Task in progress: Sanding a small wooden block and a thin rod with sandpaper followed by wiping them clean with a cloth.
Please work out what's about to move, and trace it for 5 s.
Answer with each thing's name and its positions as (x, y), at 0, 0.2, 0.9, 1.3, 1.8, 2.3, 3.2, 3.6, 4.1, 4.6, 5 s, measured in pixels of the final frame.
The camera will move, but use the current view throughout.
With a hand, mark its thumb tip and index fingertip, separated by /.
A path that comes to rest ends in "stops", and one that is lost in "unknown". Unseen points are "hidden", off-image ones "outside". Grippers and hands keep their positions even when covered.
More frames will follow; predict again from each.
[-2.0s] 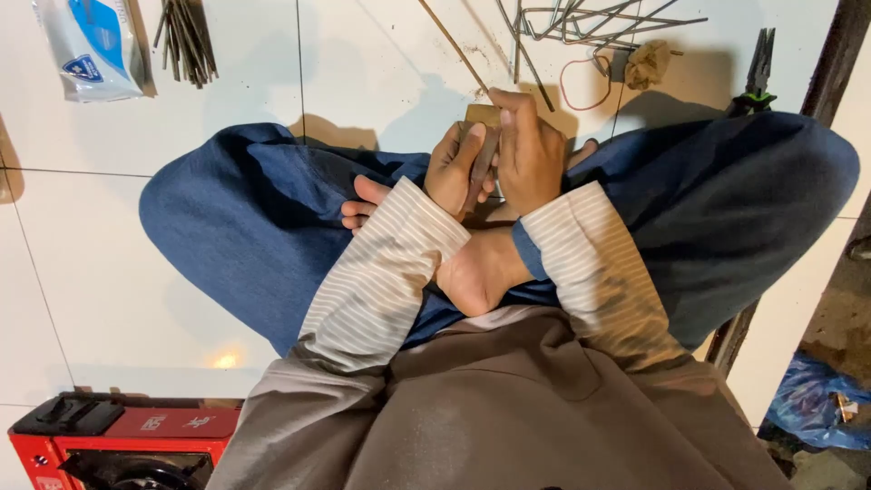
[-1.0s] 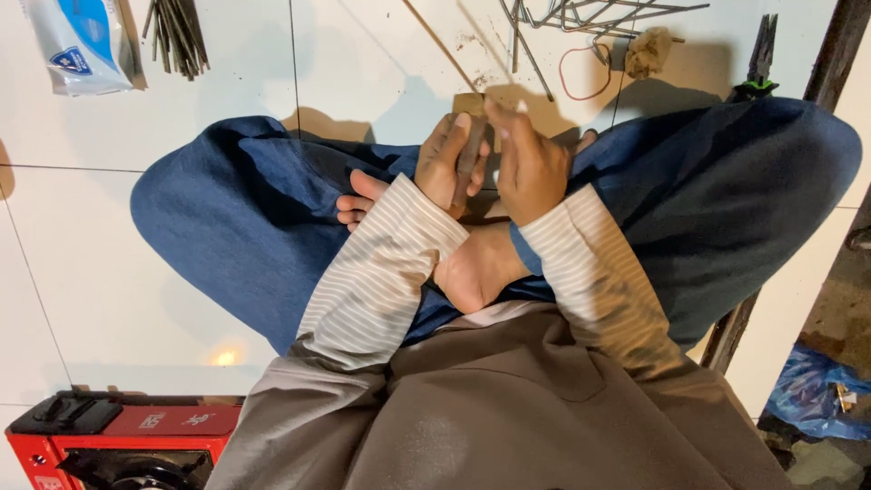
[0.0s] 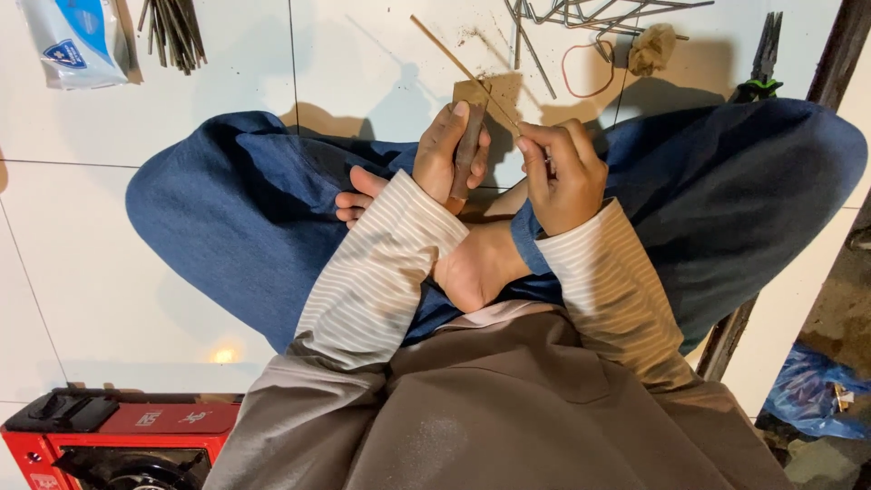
small brown block with sandpaper: (470, 117) (471, 118) (476, 125) (482, 126) (480, 131) (485, 132) (478, 129) (483, 133) stops
thin brown rod: (471, 78) (470, 72) (478, 64) (484, 59) (486, 65) (485, 63) (483, 61) (489, 58) (492, 62) (499, 59) (494, 67)
left hand: (461, 106)/(474, 128) (463, 106)/(474, 128) (472, 108)/(489, 135) (477, 114)/(494, 142) (477, 118)/(491, 148) (483, 121)/(496, 147) (474, 110)/(490, 143) (477, 123)/(488, 146) (482, 121)/(495, 150) (489, 117)/(500, 146) (488, 116)/(504, 148)
right hand: (524, 137)/(522, 129) (526, 134)/(522, 131) (518, 139)/(519, 137) (524, 130)/(528, 129) (513, 145)/(519, 146) (538, 117)/(540, 119) (514, 143)/(522, 137) (518, 130)/(524, 123) (515, 143)/(518, 138) (526, 133)/(529, 130) (520, 145)/(521, 144)

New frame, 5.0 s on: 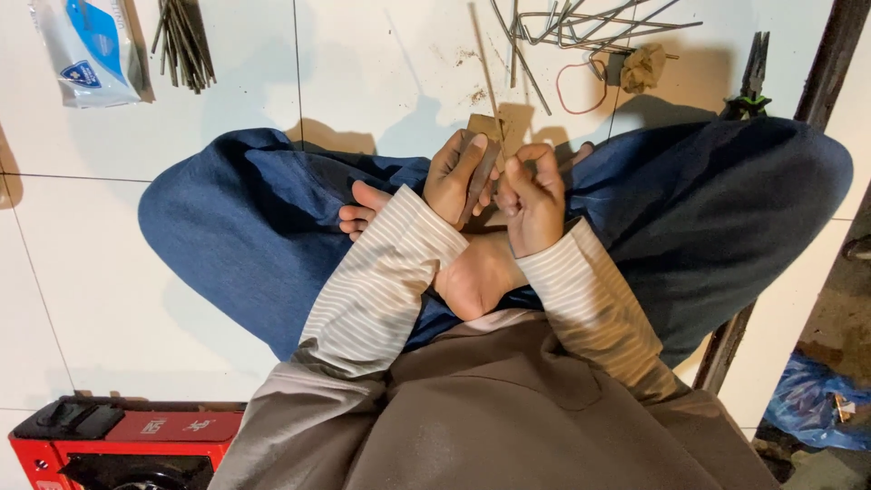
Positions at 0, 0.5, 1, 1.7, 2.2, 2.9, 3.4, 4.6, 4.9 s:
small brown block with sandpaper: (482, 147) (481, 148) (475, 143) (474, 140) (481, 143) (479, 147) (468, 133) (484, 139) (486, 142)
thin brown rod: (489, 84) (492, 104) (501, 146) (516, 181) (508, 131) (489, 89) (523, 108) (489, 90) (494, 87)
left hand: (483, 131)/(498, 162) (480, 134)/(492, 162) (472, 130)/(480, 152) (468, 129)/(478, 151) (478, 133)/(486, 157) (477, 131)/(487, 164) (462, 121)/(481, 150) (482, 125)/(495, 153) (483, 131)/(493, 155)
right hand: (515, 159)/(516, 158) (518, 176)/(523, 173) (529, 207)/(535, 205) (551, 241)/(551, 240) (541, 192)/(542, 197) (523, 160)/(522, 162) (546, 184)/(548, 183) (524, 170)/(524, 162) (522, 162)/(518, 169)

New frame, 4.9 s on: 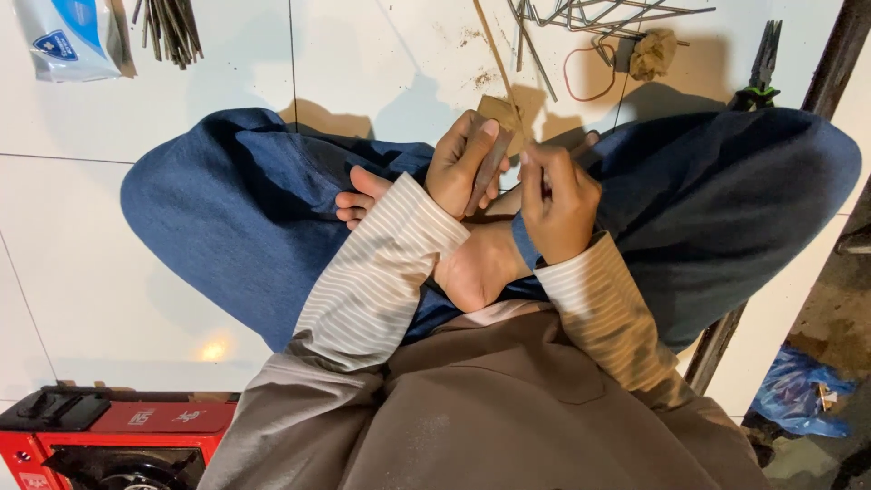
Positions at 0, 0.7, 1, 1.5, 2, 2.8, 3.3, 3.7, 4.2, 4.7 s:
thin brown rod: (502, 73) (487, 79) (477, 82) (515, 64) (469, 85) (459, 76) (458, 70) (453, 69) (458, 75) (459, 88)
left hand: (490, 120)/(499, 146) (478, 120)/(488, 150) (480, 117)/(490, 142) (489, 119)/(500, 157) (484, 121)/(497, 150) (504, 132)/(511, 160) (504, 133)/(507, 163) (502, 126)/(507, 160) (498, 129)/(506, 159) (479, 126)/(490, 156)
right hand: (529, 154)/(524, 160) (519, 164)/(518, 163) (535, 148)/(539, 143) (597, 107)/(581, 120) (543, 133)/(538, 135) (542, 120)/(542, 124) (544, 118)/(540, 118) (539, 116)/(535, 116) (538, 121)/(535, 121) (531, 135)/(527, 136)

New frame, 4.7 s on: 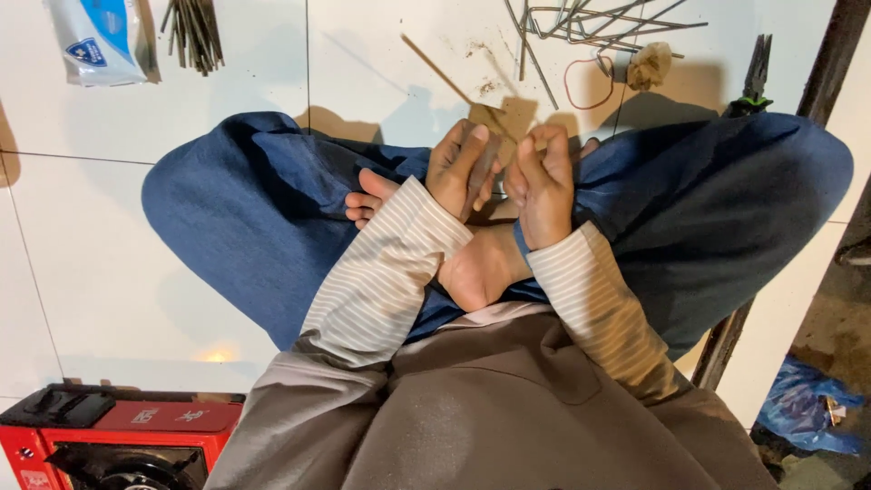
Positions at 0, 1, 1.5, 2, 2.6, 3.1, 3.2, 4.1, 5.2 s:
small brown block with sandpaper: (485, 139) (482, 135) (479, 134) (491, 143) (501, 148) (484, 144) (485, 143) (486, 138) (504, 143)
thin brown rod: (463, 93) (469, 104) (502, 132) (482, 105) (468, 99) (490, 125) (497, 129) (592, 105) (524, 90)
left hand: (481, 127)/(492, 155) (480, 118)/(493, 151) (475, 120)/(484, 146) (492, 127)/(504, 164) (500, 139)/(511, 170) (483, 128)/(496, 161) (482, 128)/(497, 164) (481, 123)/(492, 155) (505, 133)/(518, 169)
right hand: (531, 137)/(527, 139) (534, 148)/(536, 147) (568, 172)/(562, 173) (549, 146)/(548, 149) (545, 145)/(543, 141) (555, 166)/(550, 164) (563, 169)/(558, 167) (616, 199)/(600, 190) (576, 165)/(555, 170)

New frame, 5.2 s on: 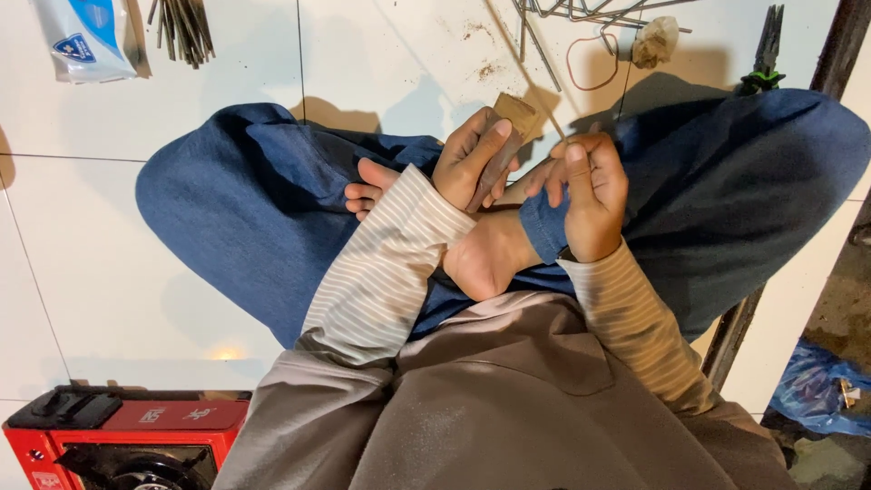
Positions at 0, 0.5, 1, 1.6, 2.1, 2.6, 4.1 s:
small brown block with sandpaper: (506, 129) (508, 128) (503, 126) (492, 126) (481, 121) (487, 125) (492, 129)
thin brown rod: (525, 73) (507, 77) (504, 71) (504, 66) (497, 73) (496, 63) (513, 57)
left hand: (506, 118)/(522, 156) (507, 118)/(519, 157) (503, 115)/(516, 147) (490, 113)/(502, 140) (479, 112)/(491, 134) (487, 119)/(490, 139) (487, 124)/(489, 145)
right hand: (581, 150)/(560, 156) (561, 148)/(548, 153) (541, 150)/(542, 133) (521, 142)/(520, 143) (519, 158)/(511, 141) (520, 154)/(515, 141) (524, 138)/(522, 138)

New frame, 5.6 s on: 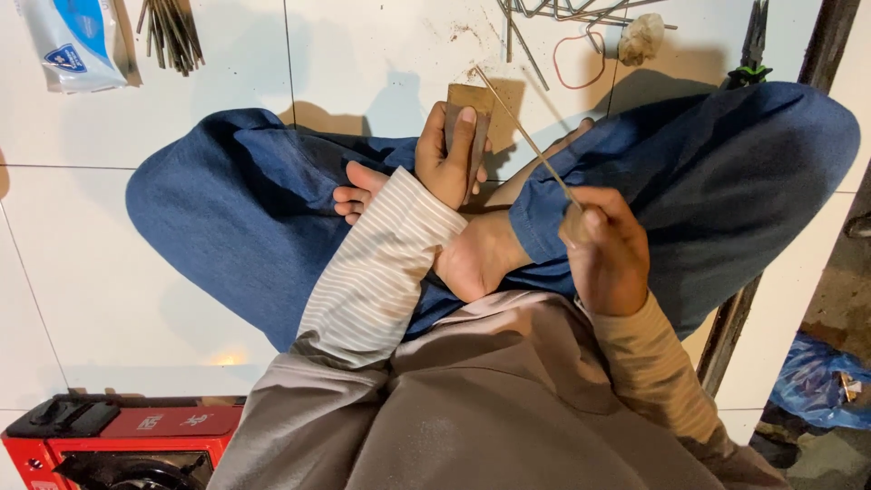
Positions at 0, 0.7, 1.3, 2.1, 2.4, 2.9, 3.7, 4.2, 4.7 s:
small brown block with sandpaper: (468, 120) (479, 125) (481, 130) (472, 130) (482, 131) (481, 128) (479, 130) (488, 135) (491, 137)
thin brown rod: (528, 139) (491, 101) (466, 61) (490, 108) (481, 80) (487, 88) (485, 121) (492, 125) (483, 121)
left hand: (464, 109)/(480, 132) (476, 122)/(490, 134) (476, 121)/(490, 146) (470, 120)/(483, 140) (480, 124)/(485, 144) (478, 118)/(485, 139) (473, 119)/(483, 140) (489, 132)/(495, 130) (490, 137)/(500, 143)
right hand: (589, 212)/(568, 194) (536, 178)/(532, 158) (517, 140)/(506, 133) (532, 188)/(512, 169) (520, 145)/(508, 136) (512, 174)/(507, 151) (535, 185)/(520, 182) (565, 177)/(539, 177) (555, 173)/(525, 166)

